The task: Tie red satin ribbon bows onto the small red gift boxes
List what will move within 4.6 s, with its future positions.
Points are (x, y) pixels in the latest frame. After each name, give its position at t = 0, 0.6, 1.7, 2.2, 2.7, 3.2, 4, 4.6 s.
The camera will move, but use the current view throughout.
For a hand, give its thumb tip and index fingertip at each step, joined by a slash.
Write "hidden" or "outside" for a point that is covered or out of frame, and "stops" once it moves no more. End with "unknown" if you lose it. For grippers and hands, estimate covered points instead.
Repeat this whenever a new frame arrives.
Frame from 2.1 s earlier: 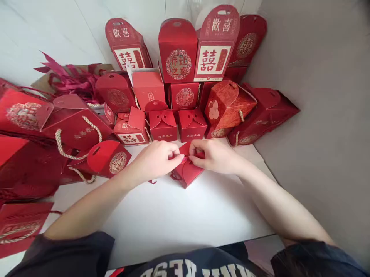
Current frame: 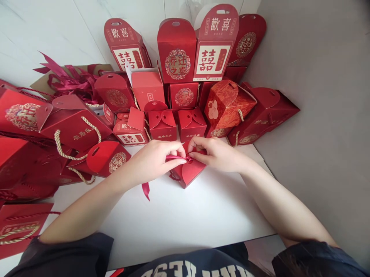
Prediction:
small red gift box with gold emblem: (187, 168) (187, 169) (188, 167) (185, 165) (184, 165) (187, 170) (183, 170) (180, 156)
red satin ribbon: (186, 158) (185, 157) (184, 157) (181, 158) (185, 158) (186, 160) (182, 164) (179, 149)
left hand: (184, 159)/(182, 161) (180, 158)/(179, 158) (183, 154)/(169, 164) (169, 160)/(169, 167) (178, 158)/(170, 164) (176, 152)/(167, 159) (162, 168)/(161, 168) (163, 155)/(159, 159)
right hand: (193, 155)/(193, 156) (192, 158)/(194, 160) (194, 152)/(194, 155) (197, 153)/(197, 153) (194, 152)/(208, 158) (203, 162)/(212, 168) (196, 164)/(203, 168) (194, 150)/(201, 156)

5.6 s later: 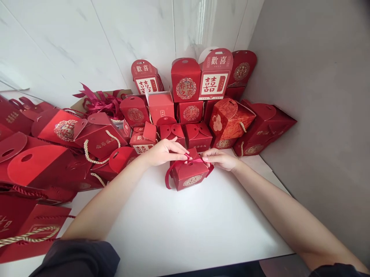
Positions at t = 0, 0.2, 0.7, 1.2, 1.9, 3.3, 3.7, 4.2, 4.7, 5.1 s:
small red gift box with gold emblem: (188, 171) (189, 170) (193, 167) (196, 167) (195, 170) (189, 170) (190, 170) (189, 174) (187, 173) (187, 179)
left hand: (188, 160)/(187, 163) (189, 159)/(189, 162) (178, 161)/(180, 164) (187, 157)/(178, 165) (190, 162)/(195, 163) (191, 164)/(192, 159) (188, 166)/(191, 160) (187, 168)/(190, 164) stops
right hand: (202, 159)/(208, 167) (203, 158)/(209, 166) (207, 153)/(213, 161) (206, 153)/(215, 159) (205, 154)/(214, 160) (192, 159)/(187, 161) (204, 159)/(204, 164) (208, 168)/(213, 177) (198, 162)/(208, 169) (197, 153)/(197, 164)

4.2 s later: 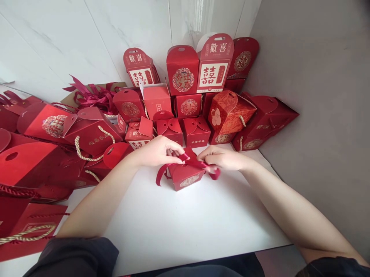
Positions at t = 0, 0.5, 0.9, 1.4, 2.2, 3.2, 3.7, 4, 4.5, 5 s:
red satin ribbon: (190, 161) (184, 159) (188, 158) (184, 156) (186, 154) (187, 156) (187, 158) (187, 158) (188, 156) (186, 155)
left hand: (184, 165)/(187, 160) (182, 164)/(185, 160) (184, 162)/(186, 160) (180, 157)/(183, 160) (181, 161)/(182, 155) (180, 163)/(180, 159) (175, 160)/(158, 160) (170, 170)/(170, 170) (188, 156)/(188, 156) (186, 160)/(190, 154)
right hand: (205, 164)/(211, 173) (195, 158)/(205, 165) (194, 149)/(194, 160) (196, 160)/(209, 166) (194, 149)/(203, 156) (198, 149)/(201, 156) (199, 153)/(215, 157) (201, 154)/(215, 156) (201, 154)/(214, 159) (194, 157)/(186, 158)

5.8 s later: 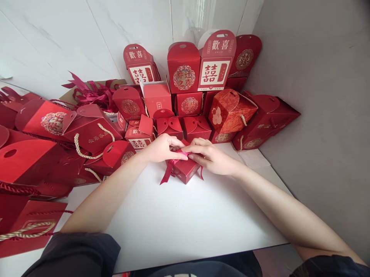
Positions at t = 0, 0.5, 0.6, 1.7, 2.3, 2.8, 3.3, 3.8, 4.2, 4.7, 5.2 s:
red satin ribbon: (183, 155) (189, 155) (189, 154) (187, 155) (182, 156) (186, 155) (186, 153) (185, 155) (182, 156) (185, 155) (191, 156)
left hand: (188, 159)/(188, 155) (187, 159)/(188, 153) (187, 159)/(187, 152) (185, 160)/(188, 154) (188, 158)/(189, 156) (187, 156)/(188, 155) (187, 154)/(181, 151) (185, 155)/(181, 153) (186, 150)/(181, 151) (187, 158)/(183, 152) (183, 153)/(188, 153)
right hand: (192, 155)/(178, 153) (204, 149)/(205, 157) (208, 143)/(210, 153) (194, 157)/(189, 158) (188, 154)/(178, 154) (188, 153)/(187, 152) (186, 156)/(187, 153) (188, 153)/(187, 153) (191, 156)/(186, 159) (190, 155)/(187, 152) (192, 154)/(191, 153)

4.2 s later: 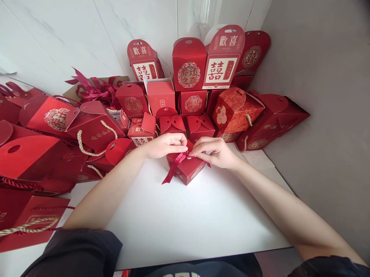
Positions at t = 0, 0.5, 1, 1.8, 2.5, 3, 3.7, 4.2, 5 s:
red satin ribbon: (185, 155) (188, 154) (194, 155) (198, 162) (192, 157) (192, 156) (194, 158) (197, 157) (198, 159)
left hand: (189, 149)/(184, 150) (191, 157)/(186, 152) (186, 152)/(191, 153) (187, 152)/(188, 157) (185, 148)/(176, 159) (183, 157)/(176, 159) (181, 160)/(172, 162) (190, 153)/(186, 151) (187, 168)/(189, 168)
right hand: (194, 156)/(189, 159) (193, 154)/(190, 151) (195, 154)/(195, 153) (192, 153)/(191, 154) (193, 154)/(192, 155) (199, 155)/(199, 155) (207, 155)/(210, 156) (198, 147)/(202, 154) (202, 154)/(208, 158)

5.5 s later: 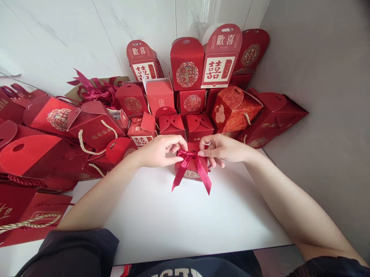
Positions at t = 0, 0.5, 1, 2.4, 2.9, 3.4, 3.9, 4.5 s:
left hand: (183, 158)/(185, 153) (182, 152)/(183, 150) (186, 159)/(177, 163) (187, 171)/(170, 161) (187, 153)/(177, 163) (188, 154)/(175, 164) (189, 156)/(172, 162) (188, 170)/(169, 160)
right hand: (197, 155)/(204, 155) (197, 150)/(206, 158) (194, 156)/(206, 160) (195, 150)/(205, 156) (193, 154)/(203, 152) (196, 151)/(209, 157) (209, 171)/(220, 168) (204, 143)/(212, 162)

